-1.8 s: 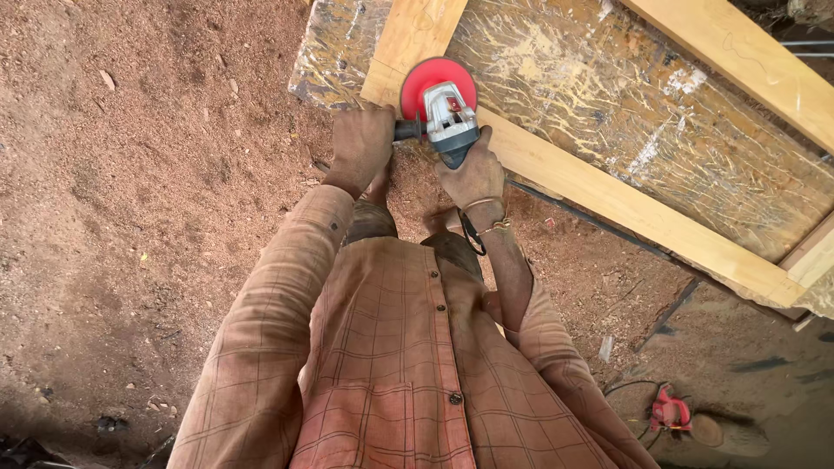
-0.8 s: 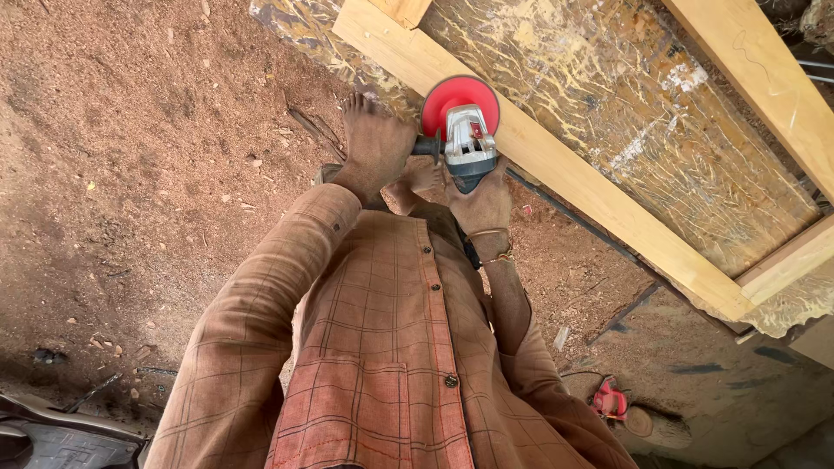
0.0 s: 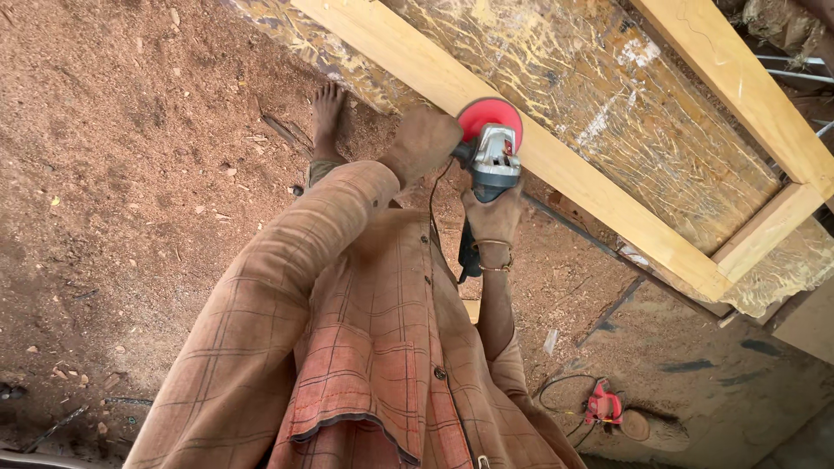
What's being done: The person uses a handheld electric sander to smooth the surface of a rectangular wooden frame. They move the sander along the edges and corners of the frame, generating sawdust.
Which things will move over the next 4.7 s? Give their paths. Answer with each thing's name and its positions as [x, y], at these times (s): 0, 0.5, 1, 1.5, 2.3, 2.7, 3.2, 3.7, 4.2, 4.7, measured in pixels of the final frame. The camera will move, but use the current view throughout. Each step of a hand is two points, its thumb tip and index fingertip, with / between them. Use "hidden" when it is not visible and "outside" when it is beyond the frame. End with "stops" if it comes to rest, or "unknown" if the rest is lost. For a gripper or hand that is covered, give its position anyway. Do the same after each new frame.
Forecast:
electric sander with red disc: [494, 154] [327, 59] [450, 141] [587, 218] [481, 129] [365, 37] outside outside outside outside
left hand: [442, 141]/[441, 141] [269, 76]/[259, 67] [388, 131]/[390, 124] [564, 185]/[560, 187] [423, 109]/[425, 106] [302, 25]/[300, 23] outside outside outside [206, 1]/outside
right hand: [466, 189]/[509, 176] [331, 135]/[360, 91] [428, 197]/[474, 173] [547, 241]/[582, 242] [449, 176]/[496, 160] [355, 103]/[387, 82] [307, 53]/[351, 12] outside outside [288, 47]/[317, 2]

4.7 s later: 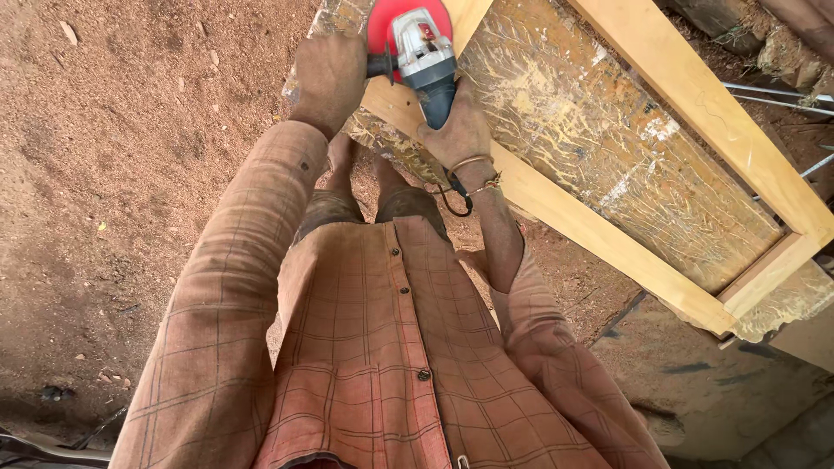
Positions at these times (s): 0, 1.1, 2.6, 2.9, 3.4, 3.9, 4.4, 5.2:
electric sander with red disc: [421, 50] [464, 177] [590, 259] [487, 188] [500, 218] [606, 294] [561, 243] [515, 211]
left hand: [348, 71]/[341, 57] [403, 171]/[406, 166] [552, 232]/[550, 234] [428, 180]/[430, 174] [443, 209]/[443, 202] [578, 270]/[574, 271] [516, 226]/[515, 226] [459, 196]/[459, 194]
right hand: [424, 123]/[456, 82] [449, 233]/[482, 211] [556, 292]/[599, 278] [472, 242]/[505, 224] [480, 271]/[520, 251] [569, 322]/[602, 314] [532, 284]/[571, 267] [490, 258]/[520, 242]

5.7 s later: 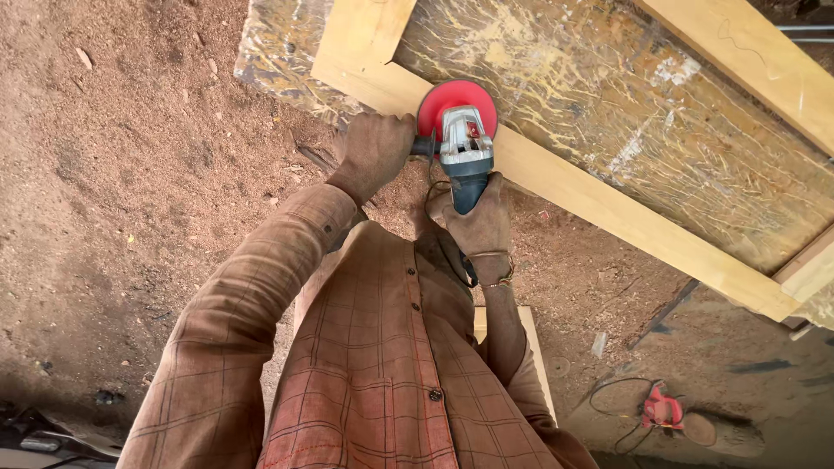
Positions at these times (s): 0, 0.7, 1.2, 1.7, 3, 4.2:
electric sander with red disc: [464, 141] [638, 236] [564, 161] [482, 93] [630, 183] [686, 257]
left hand: [399, 135]/[398, 130] [607, 205]/[601, 206] [509, 141]/[510, 139] [413, 85]/[417, 79] [579, 169]/[582, 163] [648, 229]/[655, 226]
right hand: [451, 202]/[483, 178] [595, 265]/[630, 260] [538, 213]/[569, 196] [474, 155]/[508, 139] [610, 234]/[636, 217] [653, 289]/[677, 286]

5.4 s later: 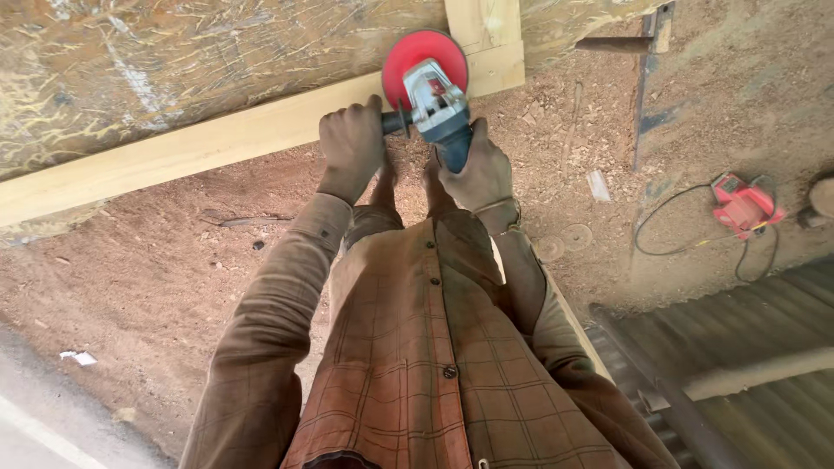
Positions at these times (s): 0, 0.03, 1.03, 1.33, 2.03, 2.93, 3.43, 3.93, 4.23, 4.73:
electric sander with red disc: [434, 99] [435, 99] [499, 100] [484, 112] [497, 80] [483, 81] [476, 93] [480, 91] [485, 83] [488, 37]
left hand: [370, 123]/[368, 112] [376, 122]/[375, 112] [440, 109]/[439, 102] [436, 130]/[435, 119] [446, 107]/[430, 90] [412, 102]/[415, 91] [408, 93]/[414, 82] [404, 90]/[410, 82] [415, 72]/[419, 65] [413, 26]/[416, 20]
right hand: [442, 161]/[467, 125] [447, 161]/[474, 126] [496, 152]/[535, 119] [486, 160]/[524, 124] [492, 132]/[529, 94] [478, 135]/[523, 98] [467, 142]/[505, 119] [457, 143]/[499, 126] [459, 131]/[496, 118] [464, 93]/[506, 73]

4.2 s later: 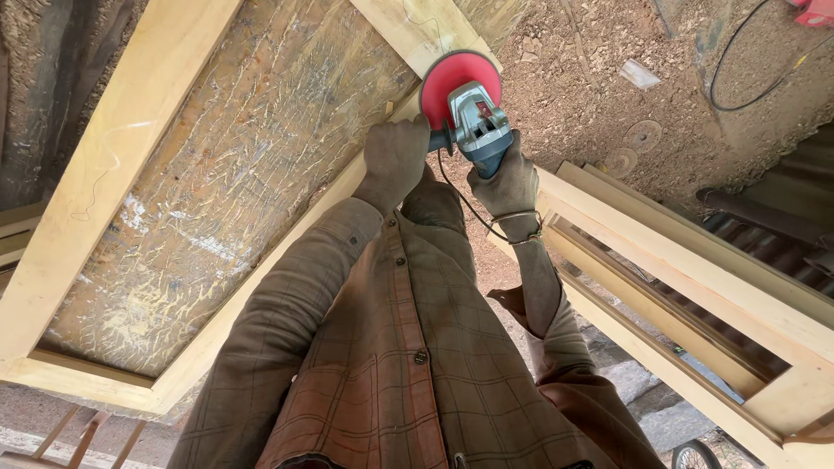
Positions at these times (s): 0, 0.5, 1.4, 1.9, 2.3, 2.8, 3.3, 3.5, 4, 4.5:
electric sander with red disc: [476, 119] [457, 86] outside outside [493, 71] [499, 57] [418, 18] outside [441, 30] outside
rectangular wooden frame: [302, 232] [302, 232] [302, 232] [302, 232] [302, 232] [302, 232] [176, 373] [174, 398] [223, 404] [185, 356]
left hand: [415, 145]/[415, 138] [394, 115]/[394, 110] outside [320, 12]/[314, 0] [444, 89]/[434, 84] [413, 99]/[379, 45] [306, 266]/[265, 241] [299, 252]/[274, 232] [334, 252]/[315, 235] [306, 263]/[286, 243]
right hand: [475, 169]/[501, 140] [462, 139]/[488, 103] outside [407, 26]/outside [484, 128]/[522, 92] [482, 118]/[521, 76] [425, 93]/[452, 21] [428, 74]/[454, 4] [375, 27]/outside [395, 36]/outside

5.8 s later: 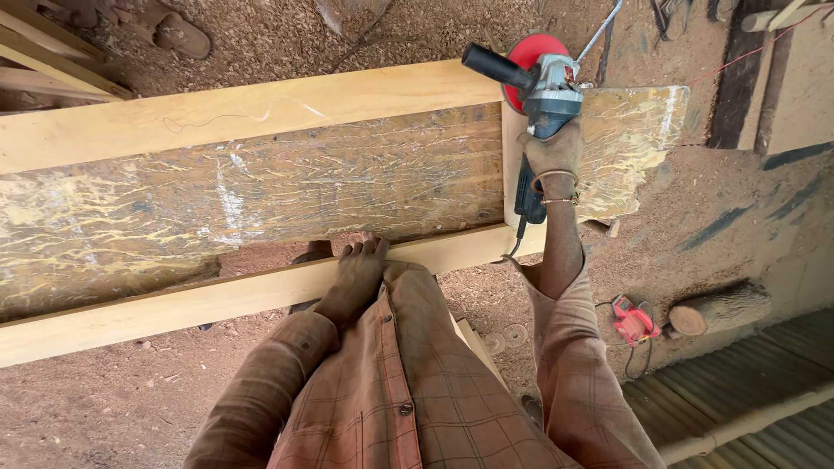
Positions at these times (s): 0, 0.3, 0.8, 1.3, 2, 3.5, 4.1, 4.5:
electric sander with red disc: [549, 89] [531, 84] [446, 86] [336, 100] [490, 101] [532, 78] [338, 89] [203, 118]
rectangular wooden frame: [248, 294] [233, 300] [222, 291] [217, 287] [218, 279] [227, 291] stops
left hand: [381, 265]/[383, 239] [377, 267]/[382, 239] [381, 265]/[380, 238] [372, 269]/[377, 233] [368, 261]/[371, 230] [460, 82]/[462, 71] [274, 126]/[275, 120] [155, 167]/[152, 159]
right hand: [527, 134]/[559, 111] [511, 132]/[541, 109] [441, 144]/[471, 110] [353, 154]/[373, 114] [479, 151]/[513, 127] [519, 130]/[549, 109] [357, 145]/[376, 107] [248, 165]/[249, 119]

